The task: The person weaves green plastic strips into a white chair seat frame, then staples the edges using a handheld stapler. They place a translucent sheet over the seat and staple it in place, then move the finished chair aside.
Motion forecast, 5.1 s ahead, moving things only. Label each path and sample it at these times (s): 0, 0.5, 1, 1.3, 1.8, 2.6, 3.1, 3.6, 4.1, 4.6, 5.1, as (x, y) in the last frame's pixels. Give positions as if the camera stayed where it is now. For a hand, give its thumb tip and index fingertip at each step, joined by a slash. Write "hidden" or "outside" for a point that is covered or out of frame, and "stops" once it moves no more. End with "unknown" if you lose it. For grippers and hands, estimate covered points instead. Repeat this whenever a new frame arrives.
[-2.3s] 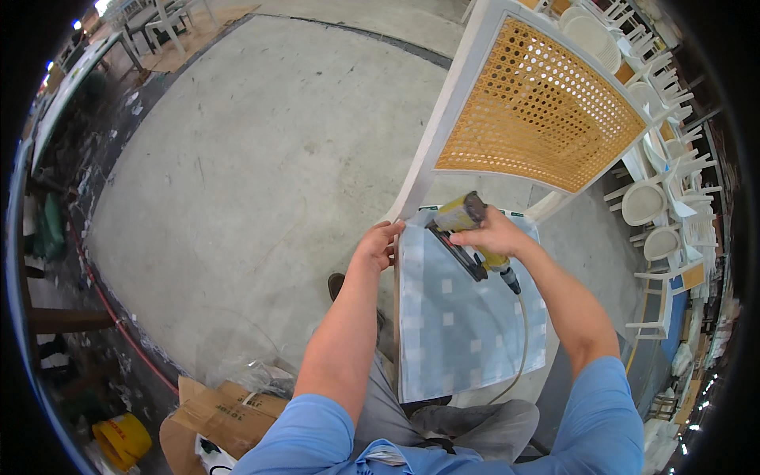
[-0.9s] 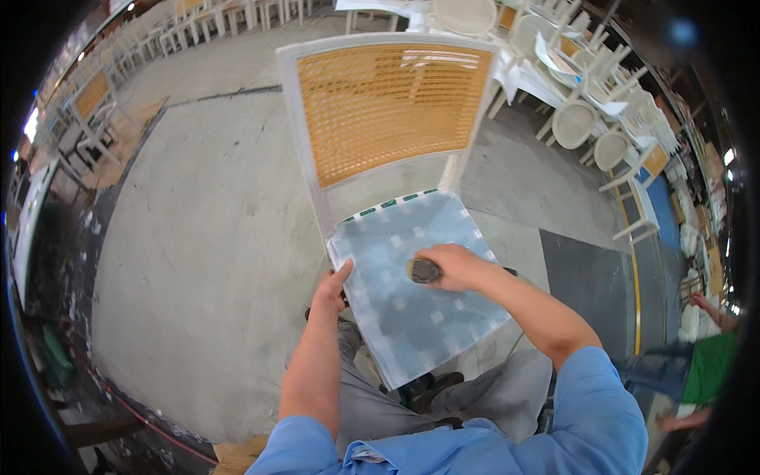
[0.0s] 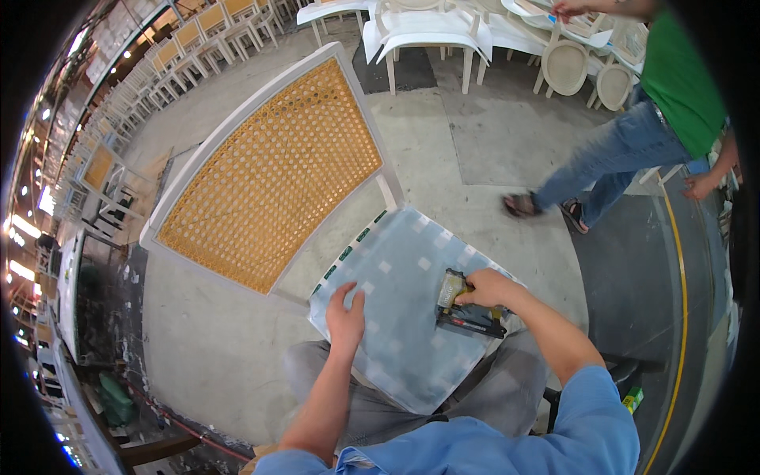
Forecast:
white chair with cane backrest: (356, 255) (348, 262) (338, 275) (335, 275) (349, 270) (346, 264) (350, 264) (344, 266) (361, 250) (361, 250) (353, 260)
yellow pneumatic staple gun: (465, 306) (465, 307) (465, 307) (463, 302) (450, 265) (406, 219) (410, 221) (408, 218) (348, 296) (341, 300) (425, 297)
translucent seat sheet: (410, 309) (405, 310) (403, 307) (397, 309) (408, 307) (406, 303) (410, 304) (390, 313) (409, 308) (407, 312) (391, 307)
left hand: (357, 293)/(349, 283) (384, 213)/(378, 212) (378, 213)/(374, 216) (373, 209)/(370, 213) (377, 211)/(378, 220) (376, 209)/(380, 223) (376, 207)/(381, 221) (340, 312)/(329, 307) (319, 299)/(303, 306) (320, 299)/(305, 307) (313, 288)/(299, 299)
right hand: (455, 304)/(467, 291) (408, 233)/(403, 219) (441, 248)/(446, 242) (472, 309)/(474, 287) (433, 276)/(433, 258) (382, 216)/(390, 213) (386, 219)/(394, 214) (386, 220)/(393, 214) (325, 301)/(332, 296) (316, 308)/(326, 296) (400, 307)/(409, 294)

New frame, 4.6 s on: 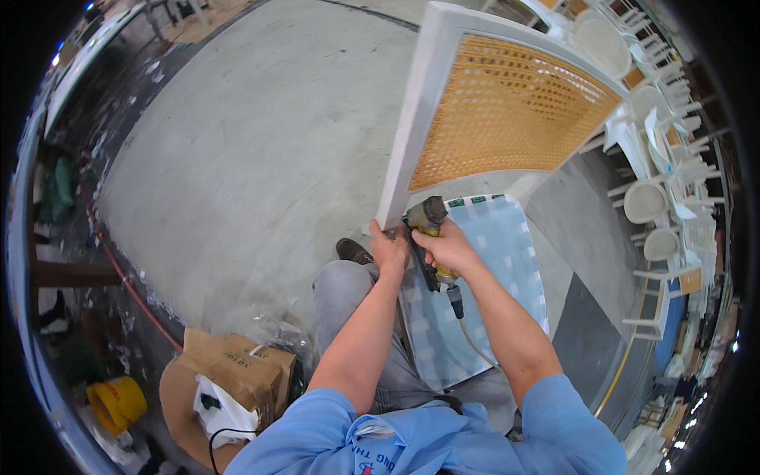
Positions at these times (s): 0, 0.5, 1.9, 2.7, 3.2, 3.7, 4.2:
white chair with cane backrest: (469, 211) (450, 212) (509, 258) (492, 240) (492, 234) (498, 233) (509, 228)
yellow pneumatic staple gun: (431, 241) (549, 300) (514, 468) (517, 461) stops
translucent seat sheet: (475, 291) (459, 276) (535, 350) (505, 325) (506, 320) (515, 320) (533, 299)
left hand: (399, 224)/(371, 218) (402, 209)/(369, 206) (446, 148)/(438, 126) (516, 11)/(446, 7) (507, 10)/(438, 11) outside outside
right hand: (410, 234)/(419, 227) (532, 294)/(532, 286) (519, 464)/(525, 465) (523, 334)/(521, 336) (513, 332)/(500, 338) (512, 339)/(488, 327) (499, 343)/(476, 328)

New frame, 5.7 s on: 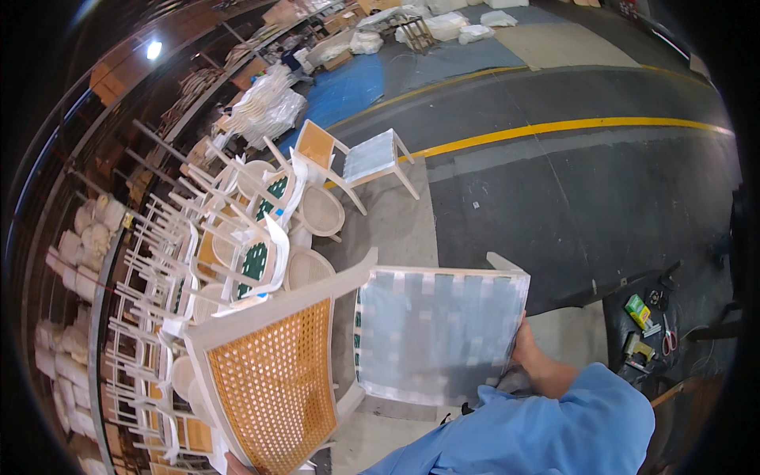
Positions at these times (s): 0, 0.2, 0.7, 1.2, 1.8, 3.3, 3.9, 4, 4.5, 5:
white chair with cane backrest: (368, 338) (362, 288) (329, 225) (322, 192) (339, 188) (386, 210) hidden hidden hidden hidden
translucent seat sheet: (437, 334) (423, 291) (373, 220) (355, 187) (365, 185) (388, 212) hidden hidden hidden hidden
left hand: (241, 454)/(240, 451) (230, 376)/(228, 373) (236, 283)/(231, 281) (246, 207)/(250, 219) (274, 191)/(275, 205) (406, 189)/(409, 192) (486, 188)/(484, 192) (494, 181)/(492, 186) (582, 134)/(578, 137) (617, 173)/(612, 175)
right hand: (524, 307)/(500, 309) (508, 286)/(482, 285) (451, 221)/(437, 229) (413, 185)/(412, 199) (410, 184)/(413, 200) (438, 291)/(432, 300) (555, 313)/(556, 327) (567, 296)/(571, 311) (660, 275)/(675, 288) (679, 278)/(690, 289)

